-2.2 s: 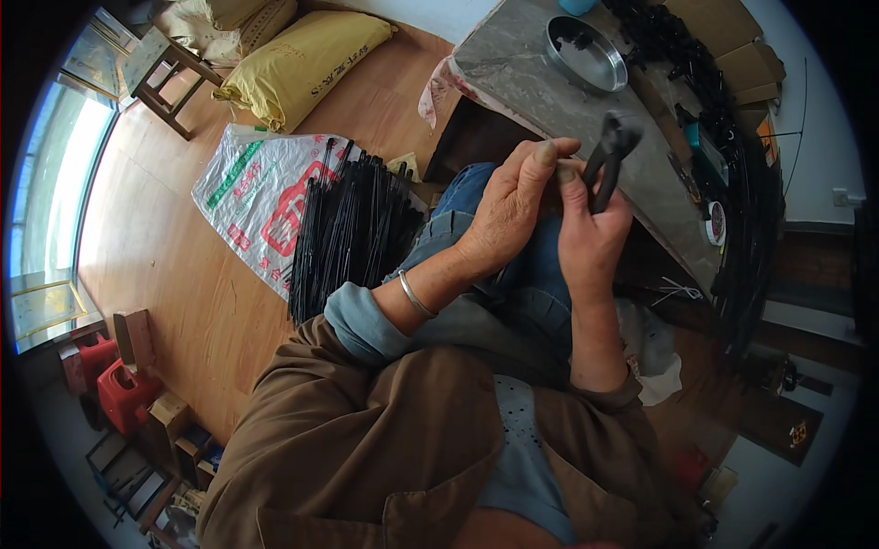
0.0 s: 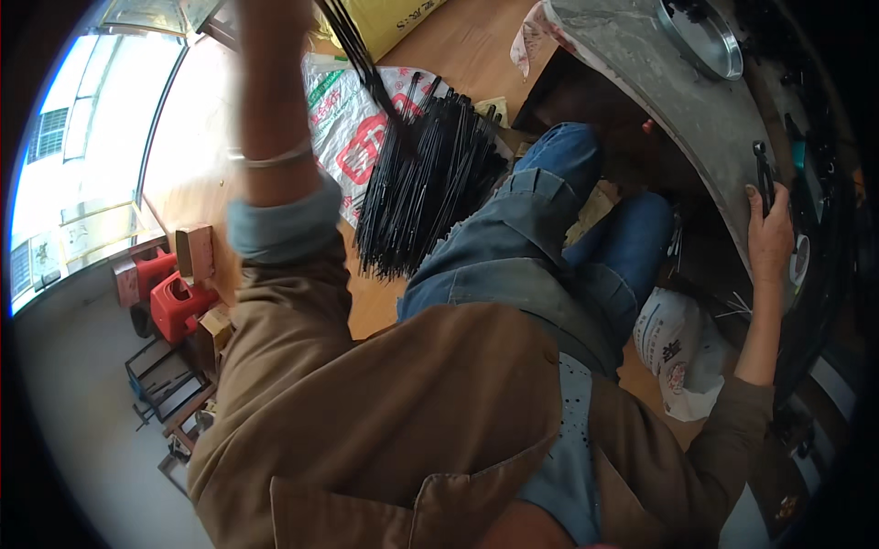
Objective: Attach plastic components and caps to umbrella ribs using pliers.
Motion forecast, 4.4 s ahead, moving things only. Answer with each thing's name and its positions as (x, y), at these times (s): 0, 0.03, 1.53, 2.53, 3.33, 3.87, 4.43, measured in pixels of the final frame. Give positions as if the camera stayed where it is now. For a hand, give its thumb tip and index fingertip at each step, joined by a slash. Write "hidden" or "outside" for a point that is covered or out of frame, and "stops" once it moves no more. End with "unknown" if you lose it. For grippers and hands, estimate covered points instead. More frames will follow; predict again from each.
red-handled pincer pliers: (765, 181) (765, 185) (762, 219) stops
bundle of black umbrella ribs: (360, 62) (379, 90) hidden hidden hidden hidden hidden
bundle of black umbrella ribs: hidden hidden hidden hidden hidden (845, 327) (854, 305)
left hand: outside outside (502, 119)/(487, 99) (681, 254)/(685, 249) (841, 332)/(828, 328) (838, 364)/(828, 363) unknown

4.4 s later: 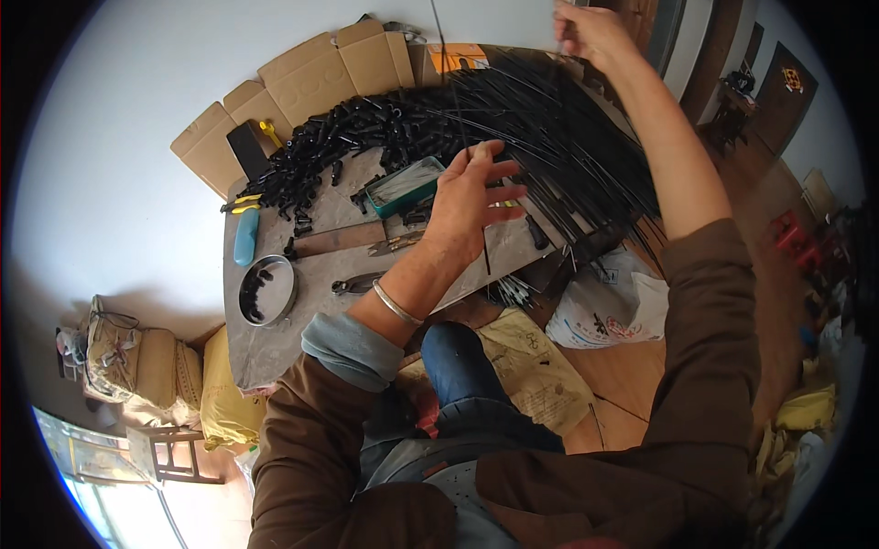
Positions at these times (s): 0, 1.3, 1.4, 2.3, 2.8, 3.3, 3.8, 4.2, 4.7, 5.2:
bundle of black umbrella ribs: (467, 154) (432, 136) (427, 138) (396, 142) (414, 136) (394, 156) (260, 182) (305, 149) (286, 177) (315, 214)
left hand: (477, 144)/(497, 149) (434, 110)/(457, 117) (429, 110)/(450, 117) (396, 115)/(420, 119) (415, 102)/(438, 108) (386, 153)/(409, 155) (256, 127)/(297, 96) (320, 214)/(305, 188) (241, 133)/(291, 151) (294, 154)/(321, 150)
right hand: (555, 5)/(556, 20) (516, 123)/(524, 115) (515, 143)/(521, 133) (514, 117)/(523, 113) (474, 9)/(476, 23) (355, 82)/(349, 104) (178, 43)/(192, 69) (277, 148)/(287, 161) (255, 184)/(268, 198) (303, 222)/(312, 237)

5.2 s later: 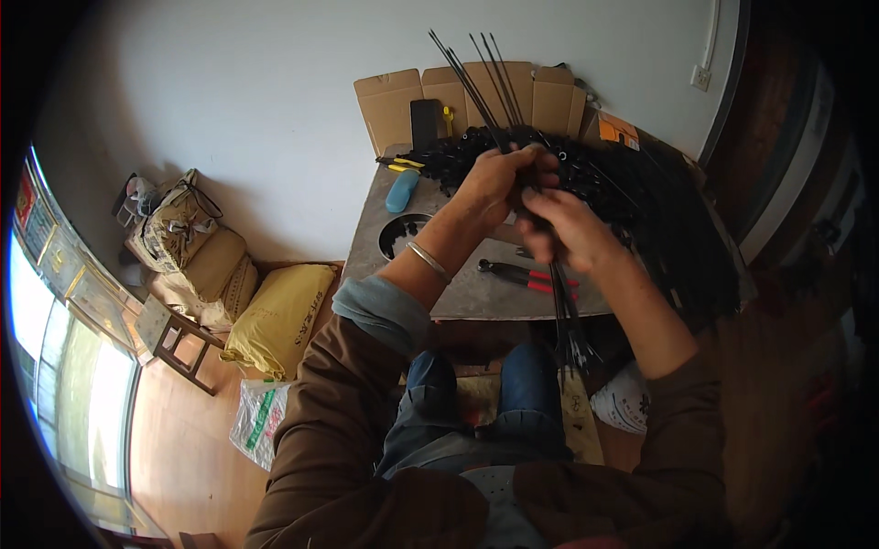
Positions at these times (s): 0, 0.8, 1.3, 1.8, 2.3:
bundle of black umbrella ribs: (527, 192) (511, 175) (513, 195) (467, 237) (494, 260)
left hand: (528, 143)/(542, 151) (519, 149)/(531, 156) (529, 191)/(545, 187) (480, 266)/(499, 273) (502, 290)/(514, 289)
right hand: (527, 191)/(522, 206) (549, 243)/(545, 244) (561, 278)/(564, 250) (491, 229)/(486, 214) (496, 178)/(474, 177)

